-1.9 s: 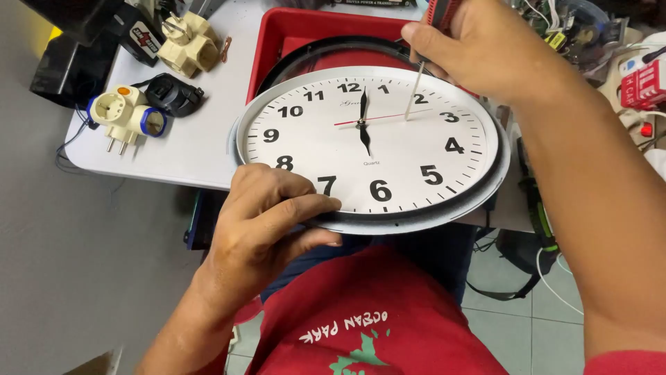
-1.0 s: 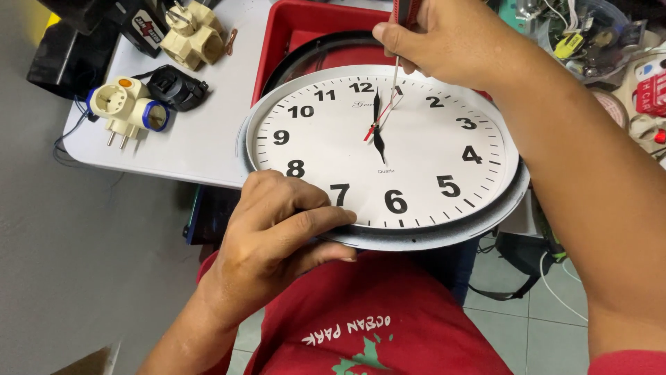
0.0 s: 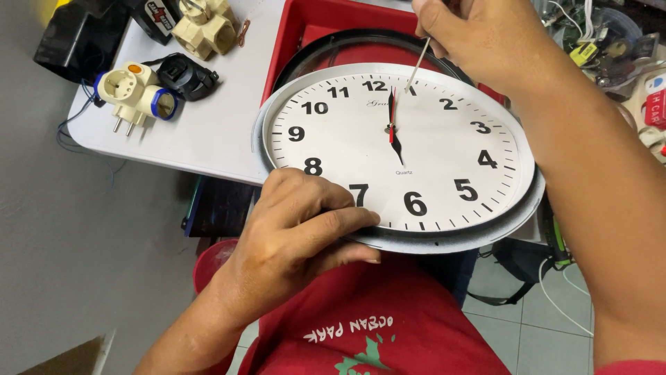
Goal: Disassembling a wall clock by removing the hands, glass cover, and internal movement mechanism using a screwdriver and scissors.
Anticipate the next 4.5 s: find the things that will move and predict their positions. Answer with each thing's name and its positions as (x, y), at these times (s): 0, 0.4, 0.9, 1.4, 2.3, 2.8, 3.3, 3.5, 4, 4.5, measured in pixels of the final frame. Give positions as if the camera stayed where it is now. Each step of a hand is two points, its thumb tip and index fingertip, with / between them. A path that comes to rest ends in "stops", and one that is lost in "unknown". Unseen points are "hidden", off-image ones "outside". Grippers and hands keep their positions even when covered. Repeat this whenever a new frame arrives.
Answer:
white round wall clock: (400, 154) (390, 166) (480, 174) (455, 189) (456, 187) (460, 184) (456, 180) (454, 179) (386, 165) (390, 163)
red and black screwdriver: (432, 33) (470, 19) (493, 37) (498, 51) (494, 62) (493, 62) (496, 59) (513, 51) (532, 90) (493, 106)
left hand: (377, 253)/(372, 214) (469, 269)/(458, 250) (563, 272)/(594, 271) (575, 247)/(578, 257) (564, 265)/(573, 264) (568, 251)/(574, 255) unknown
right hand: outside/(428, 39) (450, 7)/(453, 26) (475, 24)/(474, 49) (473, 44)/(466, 77) (472, 47)/(470, 78) (472, 41)/(471, 78) (475, 35)/(475, 72) (497, 27)/(494, 58) (523, 87)/(498, 79) (469, 83)/(455, 109)

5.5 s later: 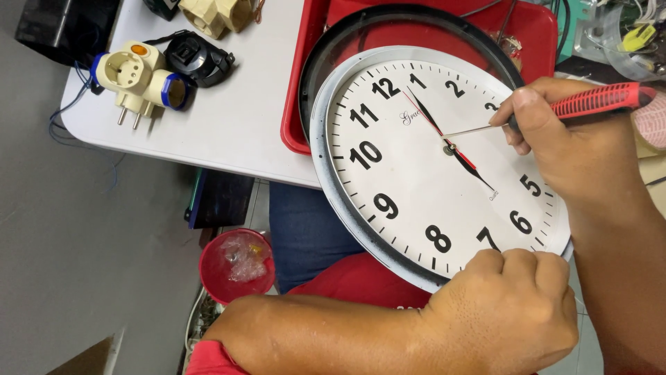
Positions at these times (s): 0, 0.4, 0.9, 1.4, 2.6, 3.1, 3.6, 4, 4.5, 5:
white round wall clock: (441, 167) (441, 167) (440, 166) (438, 165) (393, 100) (385, 100) stops
red and black screwdriver: (552, 112) (551, 112) (552, 110) (580, 103) (490, 85) (447, 93) (439, 89) (438, 89) stops
left hand: (536, 291)/(535, 307) (534, 292)/(534, 308) (534, 291)/(534, 306) (519, 290)/(511, 302) (363, 186)/(324, 157) (388, 116)/(381, 78) (388, 127)/(375, 81) (387, 124)/(374, 81) (382, 94)/(376, 80) (382, 93)/(376, 80)
right hand: (519, 86)/(497, 122) (520, 86)/(497, 121) (524, 84)/(500, 120) (544, 77)/(519, 92) (479, 92)/(464, 63) (449, 96)/(438, 96) (449, 92)/(439, 98) (447, 92)/(440, 101) (442, 94)/(437, 102) (441, 95)/(437, 102)

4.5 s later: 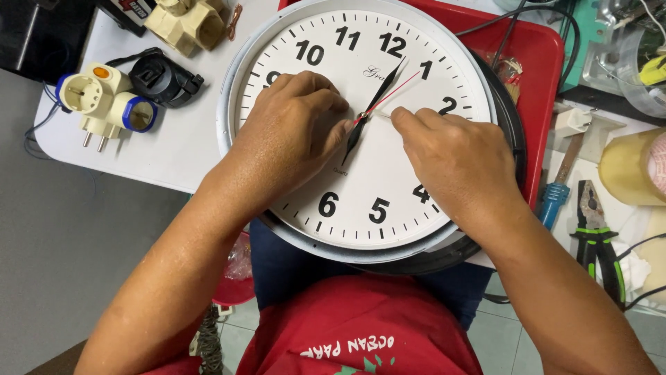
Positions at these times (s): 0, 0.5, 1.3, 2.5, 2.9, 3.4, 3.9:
white round wall clock: (360, 127) (360, 127) (360, 127) (360, 128) (360, 125) (353, 131) (339, 146)
red and black screwdriver: (414, 123) (413, 121) (413, 121) (415, 125) (438, 104) (468, 78) (501, 114)
left hand: (349, 127)/(346, 110) (350, 127)/(346, 110) (349, 127)/(346, 110) (343, 136)/(338, 117) (260, 136)/(221, 80) (245, 156)/(234, 146) (318, 288)/(252, 208)
right hand: (422, 126)/(416, 135) (421, 127)/(415, 134) (422, 127)/(418, 137) (426, 127)/(426, 147) (460, 114)/(449, 121) (516, 84)/(503, 96) (530, 114)/(531, 138)

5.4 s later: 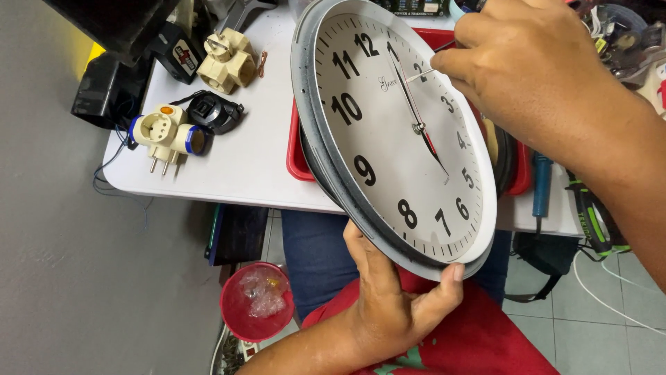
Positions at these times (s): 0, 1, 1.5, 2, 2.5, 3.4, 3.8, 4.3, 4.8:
red and black screwdriver: (442, 67) (444, 73) (449, 93) (451, 95) (452, 95) stops
right hand: (446, 60)/(463, 77) (452, 63)/(476, 84) (461, 86)/(456, 87) (463, 92)/(463, 92) (460, 95)/(461, 91) (469, 93)/(463, 95) (466, 89)/(469, 97) (466, 94)/(467, 93) (465, 99)/(467, 97)

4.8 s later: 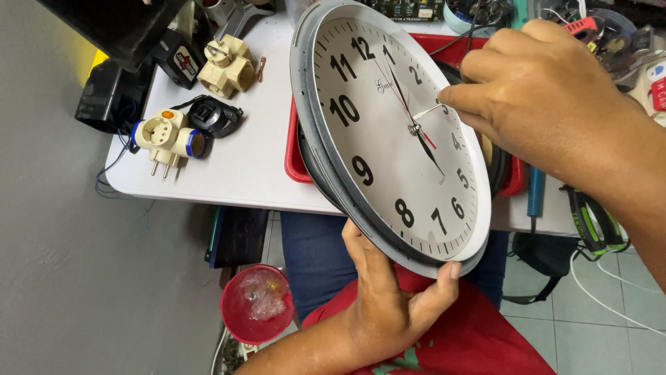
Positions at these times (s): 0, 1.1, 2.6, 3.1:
red and black screwdriver: (445, 102) (450, 108) (453, 86) (442, 61)
right hand: (456, 102)/(458, 100) (485, 100)/(481, 115) (456, 86)/(481, 93) (456, 64)/(476, 71)

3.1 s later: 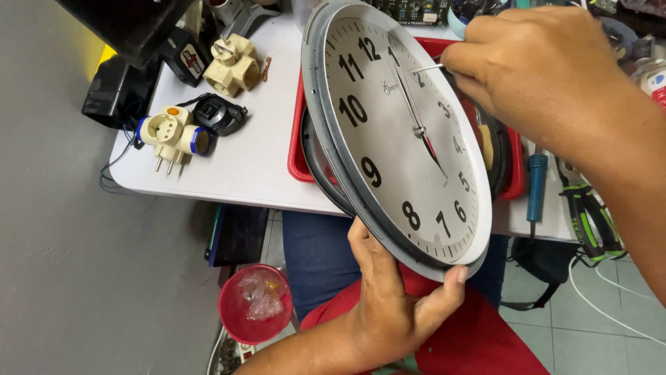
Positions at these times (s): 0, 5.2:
white round wall clock: (398, 140) (435, 134)
left hand: (461, 273)/(375, 206) (318, 130)/(330, 130)

